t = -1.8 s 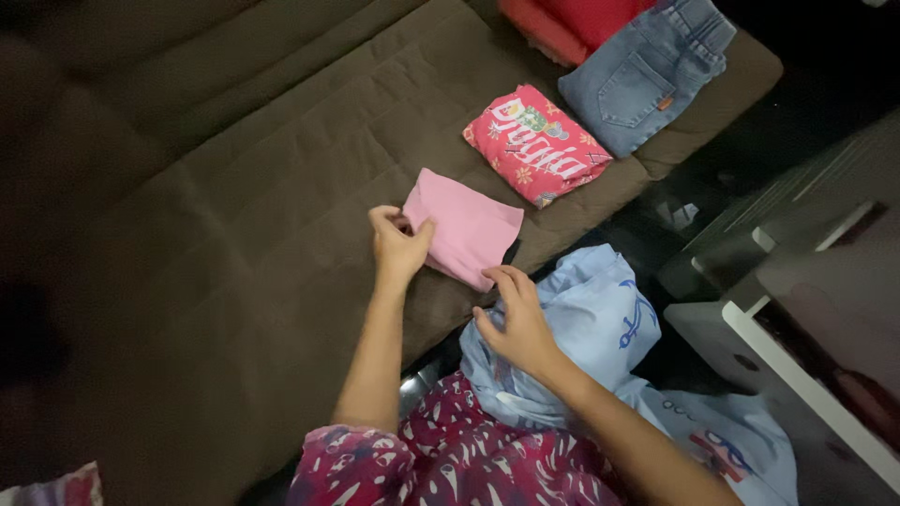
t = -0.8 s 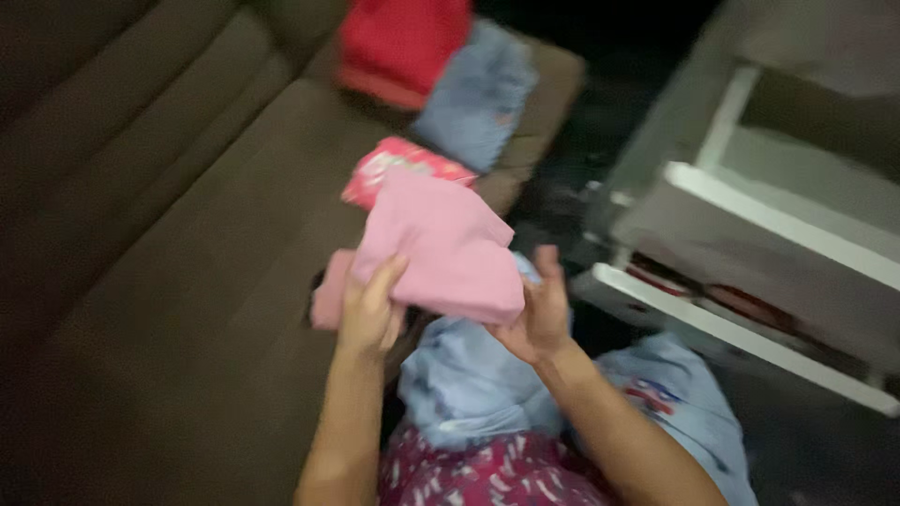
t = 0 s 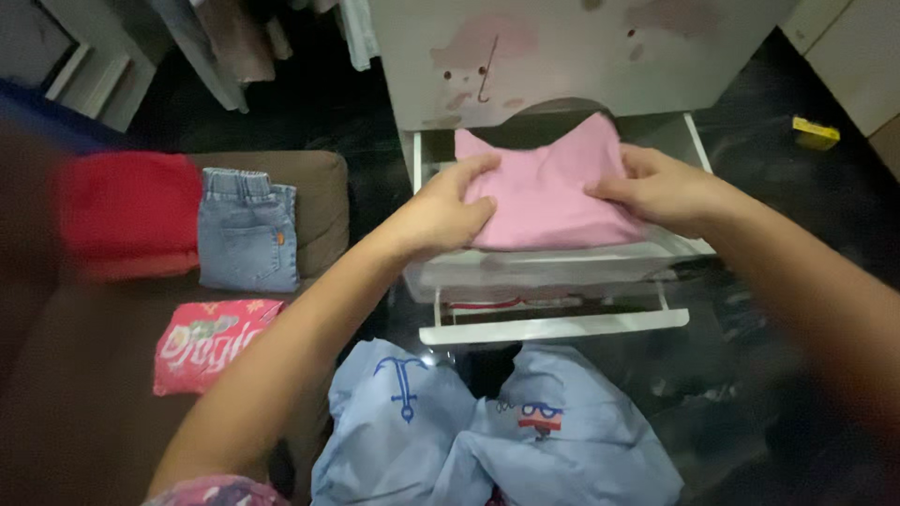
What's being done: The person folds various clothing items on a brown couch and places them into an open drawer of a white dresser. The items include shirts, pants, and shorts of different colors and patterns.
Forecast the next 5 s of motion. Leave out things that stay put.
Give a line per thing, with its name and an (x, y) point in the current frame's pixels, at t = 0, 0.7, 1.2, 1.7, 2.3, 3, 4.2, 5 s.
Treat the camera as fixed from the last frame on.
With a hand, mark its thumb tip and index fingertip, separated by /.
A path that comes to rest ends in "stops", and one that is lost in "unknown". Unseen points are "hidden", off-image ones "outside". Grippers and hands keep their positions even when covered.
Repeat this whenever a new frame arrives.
light pink folded garment: (546, 193) (494, 198) (460, 203) hidden hidden hidden (481, 162) (481, 162)
dusty rose folded garment: outside outside outside outside (218, 483) (222, 465) (414, 376) (547, 176)
left hand: (490, 203)/(486, 148) (431, 229)/(435, 190) (217, 444)/(206, 425) outside (245, 476)/(208, 484) (244, 468)/(227, 479) (394, 418)/(352, 354) (510, 181)/(515, 163)
right hand: (587, 185)/(583, 169) (519, 256)/(485, 227) (481, 223)/(460, 198) (467, 356)/(476, 325) outside/(327, 505) (334, 482)/(324, 481) (447, 340)/(440, 300) (568, 148)/(564, 142)

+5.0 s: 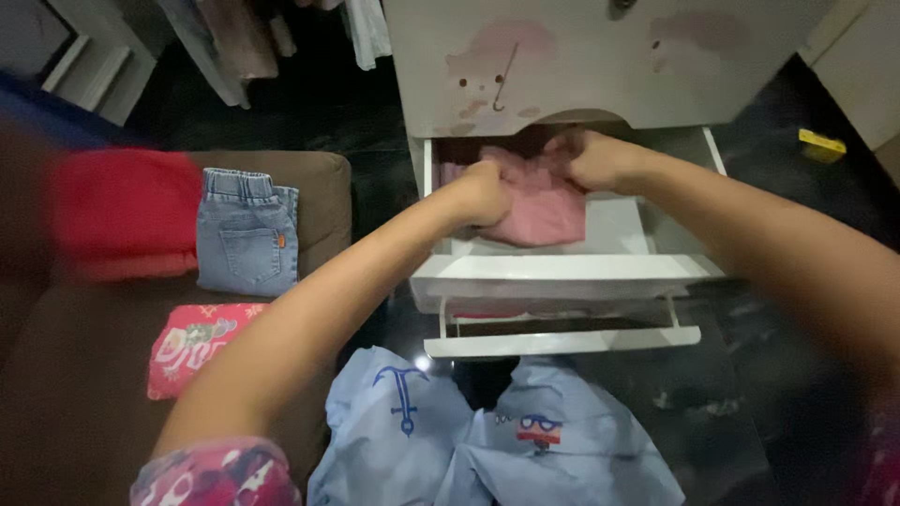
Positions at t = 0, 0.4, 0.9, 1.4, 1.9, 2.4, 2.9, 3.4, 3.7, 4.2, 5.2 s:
dusty rose folded garment: (534, 200) (527, 188) (505, 191) (504, 181) (503, 171) (502, 162) stops
black folded garment: outside outside outside (222, 494) (243, 468) (251, 477) (411, 388) (574, 190) (544, 163) (548, 129) (548, 129)
white drawer with 'eat' print: (577, 267) (577, 267) (577, 267) (577, 267) (577, 267) (577, 267) (577, 267) (577, 267) (577, 267) (577, 267) (553, 195)
left hand: (497, 202)/(504, 181) (490, 198)/(497, 192) (299, 371)/(302, 334) outside (223, 477)/(205, 496) (227, 486)/(232, 463) (381, 353)/(276, 287) (529, 189)/(532, 155) (493, 207)/(495, 148) (512, 210)/(480, 156) (487, 201)/(479, 168)
right hand: (559, 168)/(556, 159) (534, 153)/(543, 151) (520, 226)/(530, 240) (386, 411)/(374, 398) (301, 434)/(321, 427) (319, 436)/(316, 426) (494, 347)/(512, 288) (619, 177)/(604, 178) (577, 168)/(555, 164) (541, 208)/(543, 167) (560, 207)/(577, 156)

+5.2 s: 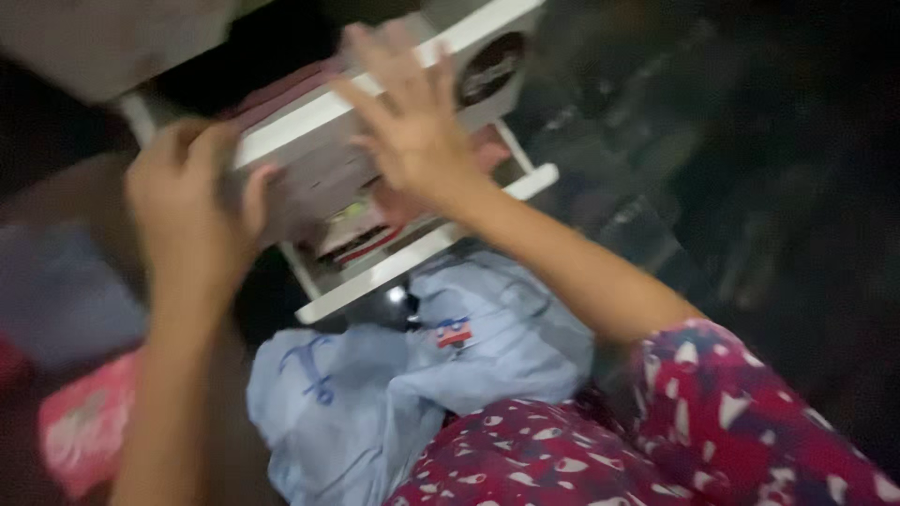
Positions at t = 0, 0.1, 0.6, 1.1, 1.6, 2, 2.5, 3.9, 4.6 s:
coral printed Djogja shirt: (87, 422) (87, 422) (87, 422) (87, 422) (87, 422) (87, 422) (87, 422) (87, 422) (145, 385)
white drawer with 'eat' print: (359, 126) (353, 129) (313, 149) (327, 123) stops
left hand: (266, 175)/(228, 145) (256, 175)/(207, 146) (266, 232)/(186, 220) outside outside outside outside outside (136, 406)/(151, 384)
right hand: (360, 139)/(334, 78) (362, 136)/(328, 77) (397, 123)/(369, 67) (348, 328)/(310, 282) (293, 424)/(266, 415) (276, 419)/(276, 427) (282, 413)/(290, 420) (446, 222)/(430, 237) (409, 389)/(392, 358)

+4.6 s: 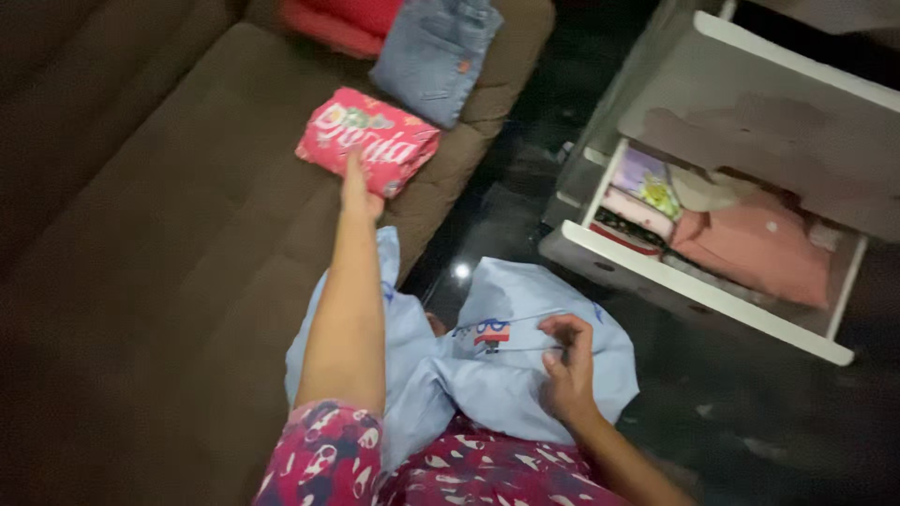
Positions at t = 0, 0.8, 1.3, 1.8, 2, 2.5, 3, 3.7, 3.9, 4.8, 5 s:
coral printed Djogja shirt: (367, 141) (458, 265) (507, 379) (572, 347) (578, 338) (623, 334) (590, 341) (659, 257) (660, 260) (658, 272) (646, 277)
left hand: (355, 147)/(367, 144) (439, 298)/(442, 258) (455, 388)/(488, 354) (494, 315)/(530, 291) (537, 327)/(544, 296) (592, 316)/(598, 289) (557, 323)/(563, 297) (634, 227)/(634, 191) (627, 223)/(620, 161) (583, 239)/(618, 219) (586, 243)/(596, 244)
right hand: (548, 355)/(557, 323) (566, 249)/(481, 255) (625, 337)/(552, 314) (628, 340)/(618, 324) (636, 341)/(631, 322) (683, 339)/(676, 320) (645, 339)/(642, 320) (717, 269)/(726, 257) (710, 265)/(731, 243) (709, 304)/(699, 286) (708, 321)/(697, 304)

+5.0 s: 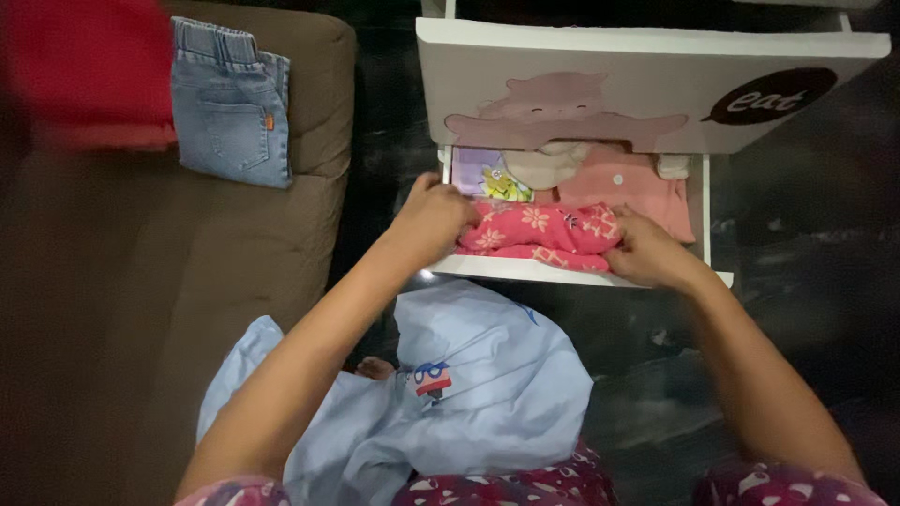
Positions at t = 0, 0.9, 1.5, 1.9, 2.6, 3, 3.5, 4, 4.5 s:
coral printed Djogja shirt: (539, 233) (526, 240) (522, 236) (510, 232) (513, 218) (513, 218) (513, 218) (513, 218) hidden
white drawer with hamster face print: (577, 246) (577, 246) (577, 246) (577, 246) (577, 246) (577, 246) (570, 226) (577, 185) (573, 150)
left hand: (465, 228)/(475, 225) (510, 300)/(512, 229) (522, 298)/(512, 261) (512, 286)/(509, 251) (343, 300)/(314, 277) (344, 295)/(319, 272) stops
right hand: (604, 253)/(589, 241) (542, 297)/(557, 240) (537, 282)/(553, 241) (532, 286)/(547, 252) (534, 292)/(542, 280) (589, 258)/(556, 252) (601, 263)/(556, 240) (596, 197)/(562, 191) (594, 128)/(563, 137)

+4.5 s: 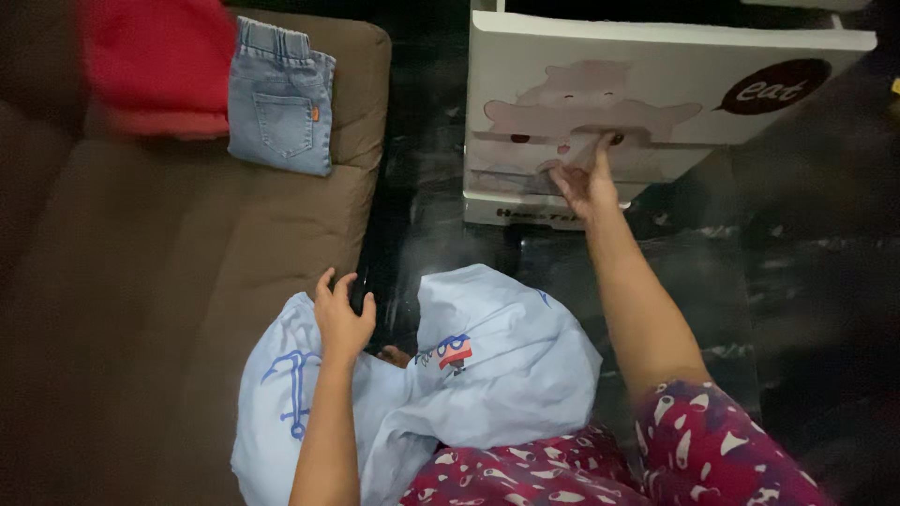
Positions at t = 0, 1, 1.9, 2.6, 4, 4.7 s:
white drawer with hamster face print: (591, 159) (570, 161) stops
white dresser drawer with light clothes: (555, 187) (561, 177) (571, 206) (567, 194) (555, 186) (555, 186)
empty white drawer with lettering: (534, 212) (534, 212) hidden hidden (542, 225) (500, 240)
left hand: (369, 296)/(352, 275) (363, 297)/(349, 278) (355, 293)/(343, 276) (354, 288)/(342, 272) (350, 290)/(339, 273) (358, 283)/(345, 274)
right hand: (610, 139)/(577, 149) (601, 168)/(562, 172) (611, 231)/(564, 237) (601, 204)/(568, 201) (520, 270)/(531, 255) (476, 225)/(483, 228)

